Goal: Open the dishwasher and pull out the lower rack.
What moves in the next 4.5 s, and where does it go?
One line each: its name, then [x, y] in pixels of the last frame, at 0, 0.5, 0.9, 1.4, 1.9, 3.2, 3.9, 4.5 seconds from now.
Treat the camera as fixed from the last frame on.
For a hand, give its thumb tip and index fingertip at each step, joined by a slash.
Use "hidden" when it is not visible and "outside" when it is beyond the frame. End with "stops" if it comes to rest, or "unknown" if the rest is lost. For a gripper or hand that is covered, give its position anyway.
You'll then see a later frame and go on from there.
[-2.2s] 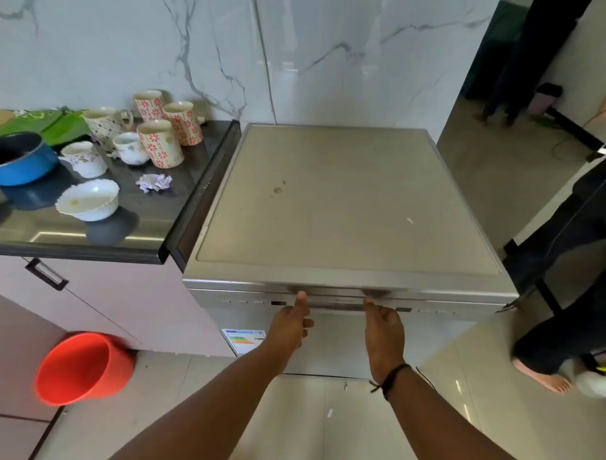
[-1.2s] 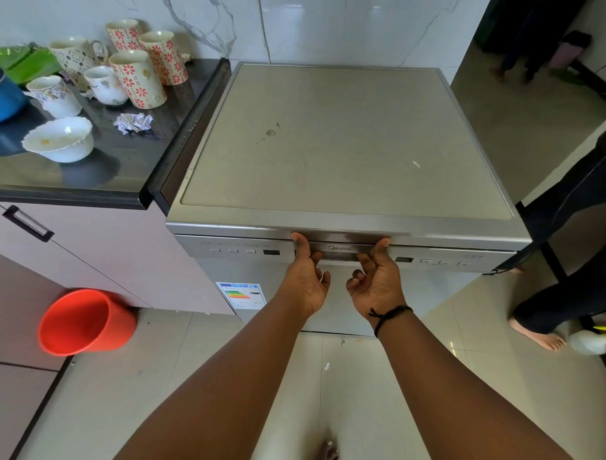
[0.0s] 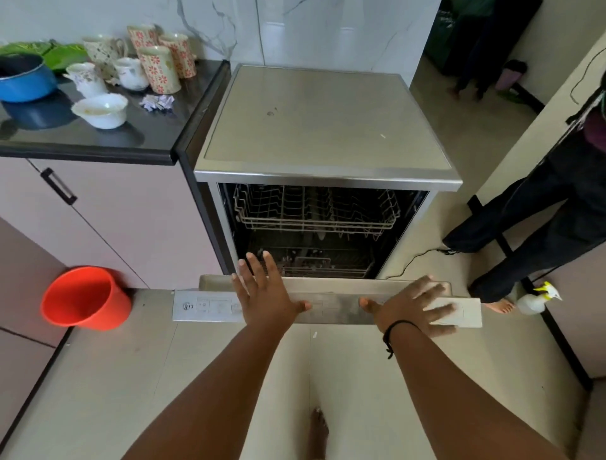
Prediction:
steel dishwasher door: [327, 294] [317, 357] [309, 363] stops
lower wire dishwasher rack: [308, 258] [308, 258] [308, 258] [308, 258] [308, 258] [311, 239] [311, 248] [309, 315]
left hand: [313, 298]/[261, 251] [298, 457]/[294, 396] outside/[291, 450] outside/[290, 449] [297, 452]/[283, 422] [294, 289]/[283, 265] [301, 303]/[287, 286] [292, 407]/[280, 386]
right hand: [357, 297]/[434, 279] [350, 459]/[361, 399] outside/[345, 453] outside/[337, 452] [341, 438]/[340, 408] [333, 281]/[337, 263] [337, 295]/[343, 289] [343, 391]/[346, 392]

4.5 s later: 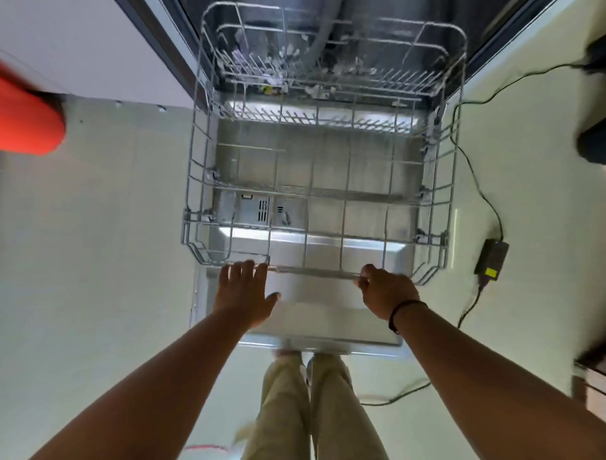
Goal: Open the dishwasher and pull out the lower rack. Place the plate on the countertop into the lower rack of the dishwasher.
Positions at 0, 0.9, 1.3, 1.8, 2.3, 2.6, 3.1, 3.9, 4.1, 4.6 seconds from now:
lower wire dishwasher rack: [320, 156] [316, 197] [309, 194] stops
left hand: [280, 291]/[264, 259] [269, 336]/[261, 301] [211, 372]/[207, 321] outside unknown
right hand: [359, 276]/[362, 275] [365, 343]/[364, 308] [381, 354]/[347, 297] outside unknown

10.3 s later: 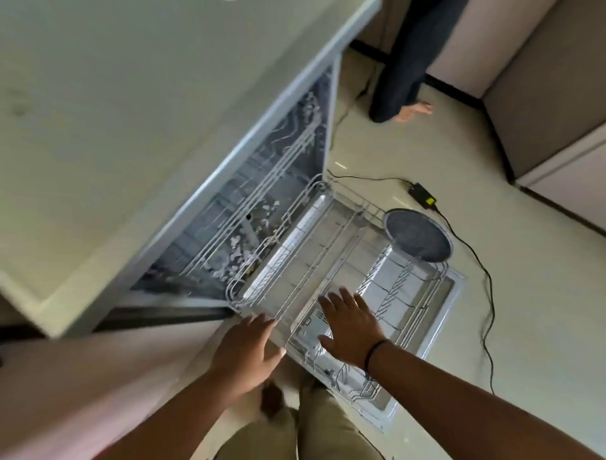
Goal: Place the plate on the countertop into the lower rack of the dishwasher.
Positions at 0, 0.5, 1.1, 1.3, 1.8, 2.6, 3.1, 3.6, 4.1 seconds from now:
tan speckled plate: hidden outside outside outside outside outside hidden outside [434, 255]
left hand: [285, 345]/[277, 313] outside unknown
right hand: [317, 333]/[321, 290] outside unknown

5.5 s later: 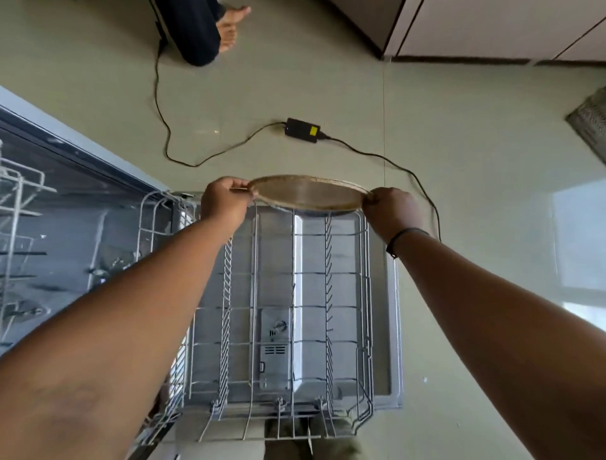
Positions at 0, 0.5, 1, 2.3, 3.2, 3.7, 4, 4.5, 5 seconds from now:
tan speckled plate: [308, 193] [315, 207] stops
left hand: [257, 193]/[250, 189] [279, 208]/[271, 204] [272, 305]/[264, 287] unknown
right hand: [371, 200]/[372, 211] [360, 209]/[357, 202] [337, 261]/[344, 231] unknown

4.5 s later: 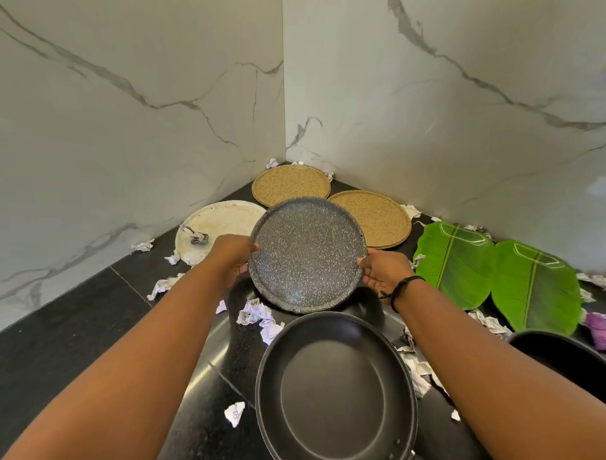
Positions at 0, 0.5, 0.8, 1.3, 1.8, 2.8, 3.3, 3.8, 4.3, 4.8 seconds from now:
grey speckled plate: [308, 254] [436, 238] outside hidden hidden hidden hidden hidden hidden hidden
left hand: [259, 247]/[255, 246] [366, 200]/[368, 202] [570, 303]/[574, 304] unknown
right hand: [358, 265]/[353, 257] [524, 275]/[527, 256] outside unknown

